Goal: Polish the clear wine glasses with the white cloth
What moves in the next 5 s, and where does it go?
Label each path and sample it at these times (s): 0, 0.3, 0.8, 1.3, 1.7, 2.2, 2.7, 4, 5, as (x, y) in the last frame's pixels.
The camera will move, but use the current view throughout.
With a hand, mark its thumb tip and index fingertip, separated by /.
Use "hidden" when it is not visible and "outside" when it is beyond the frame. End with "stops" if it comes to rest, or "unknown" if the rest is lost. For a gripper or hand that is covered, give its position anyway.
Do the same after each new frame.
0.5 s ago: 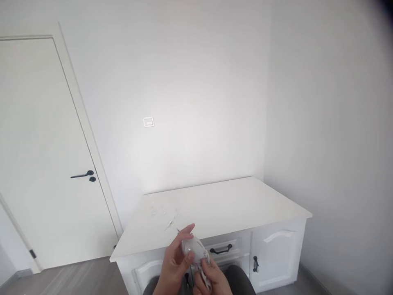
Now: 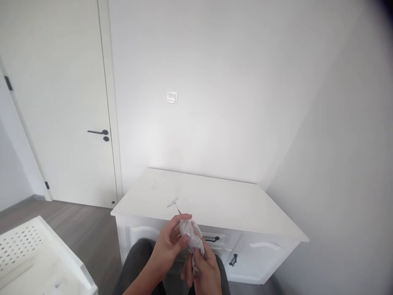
white cloth: (193, 241) (197, 249) (205, 258) (190, 251) (195, 242) (199, 246) (192, 240) (176, 284) (191, 270)
clear wine glass: (187, 226) (187, 232) (191, 269) (186, 259) (187, 247) (187, 249) (191, 257) (171, 257) (166, 246)
left hand: (190, 233)/(191, 217) (186, 248)/(191, 248) (191, 262)/(201, 276) (196, 256)/(195, 268) (190, 255)/(195, 259) (191, 253)/(192, 271) (192, 259)/(191, 277) (182, 247)/(180, 243) (172, 238)/(168, 229)
right hand: (194, 243)/(186, 236) (204, 243)/(193, 246) (212, 244)/(205, 248) (199, 264)/(186, 253) (195, 257)/(191, 250) (202, 241)/(199, 229) (189, 248)/(191, 224) (180, 271)/(168, 279) (198, 244)/(185, 251)

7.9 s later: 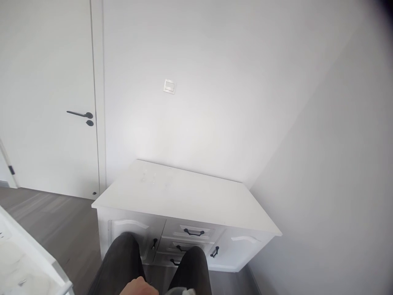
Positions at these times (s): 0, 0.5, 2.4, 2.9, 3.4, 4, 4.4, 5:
white cloth: hidden outside (204, 262) (207, 263) (210, 264) (191, 257) (187, 267) (189, 269)
clear wine glass: hidden (186, 277) (203, 187) stops
clear wine glass: (169, 182) (169, 182) (169, 182) (168, 180) (185, 199) (181, 241) (182, 247) (183, 253)

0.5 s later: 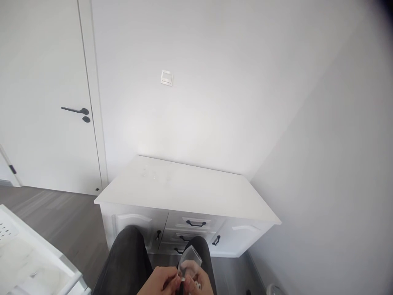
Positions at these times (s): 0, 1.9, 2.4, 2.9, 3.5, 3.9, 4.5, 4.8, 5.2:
white cloth: (196, 284) (205, 251) (208, 252) (211, 253) (193, 247) (189, 257) (191, 259) (190, 261) (195, 261)
clear wine glass: (188, 266) (202, 180) stops
clear wine glass: (168, 176) (168, 176) (168, 175) (186, 193) (183, 232) (184, 238) (186, 244) stops
left hand: (186, 274)/(173, 290) (165, 207)/(165, 213) (162, 173)/(165, 175) (182, 190)/(180, 190) (187, 236)/(180, 228) (186, 256)/(184, 243) (186, 249)/(187, 237) (191, 250)/(189, 241) (192, 257)/(195, 242)
right hand: (187, 278)/(181, 267) (206, 237)/(203, 239) unknown

